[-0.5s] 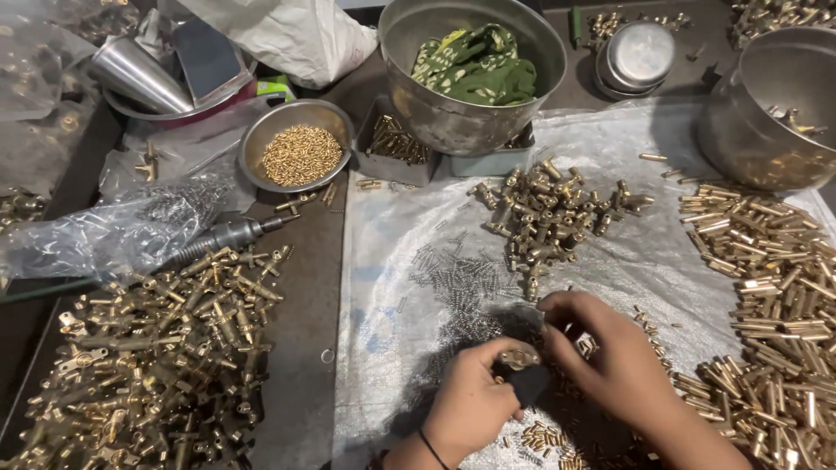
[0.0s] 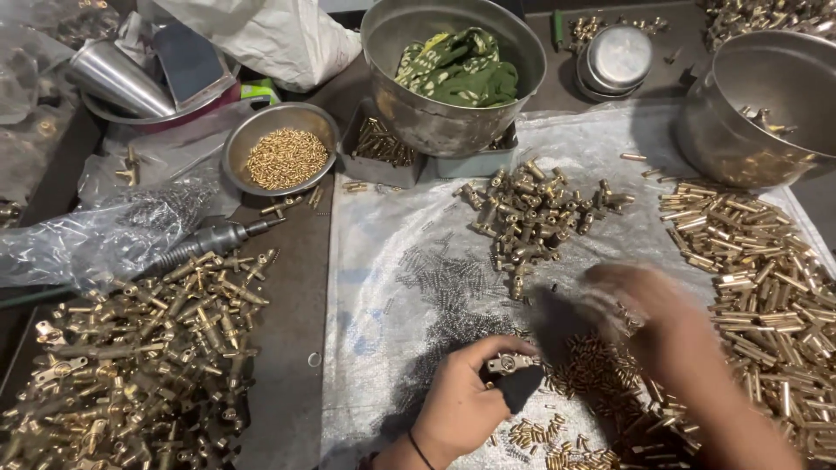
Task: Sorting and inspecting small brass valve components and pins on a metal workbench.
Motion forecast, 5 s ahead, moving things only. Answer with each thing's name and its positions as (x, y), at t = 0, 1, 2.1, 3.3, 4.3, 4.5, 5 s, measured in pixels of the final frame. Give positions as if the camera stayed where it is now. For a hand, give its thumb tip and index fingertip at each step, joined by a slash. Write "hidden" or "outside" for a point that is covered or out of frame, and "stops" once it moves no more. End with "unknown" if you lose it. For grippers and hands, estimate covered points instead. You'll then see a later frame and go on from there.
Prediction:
brass valve body with flat tab: (511, 363) (527, 374) (492, 370) hidden (518, 378) stops
left hand: (534, 379)/(538, 360) (532, 399)/(543, 372) (477, 317)/(510, 374) (527, 369)/(542, 377) (535, 393)/(539, 374) (538, 396)/(550, 377) (544, 401)/(545, 376)
right hand: (590, 312)/(583, 289) (550, 364)/(545, 356) (537, 304)/(538, 293) (537, 281)/(544, 267) (541, 373)/(540, 354) (541, 380)/(542, 365) (552, 383)/(548, 368)

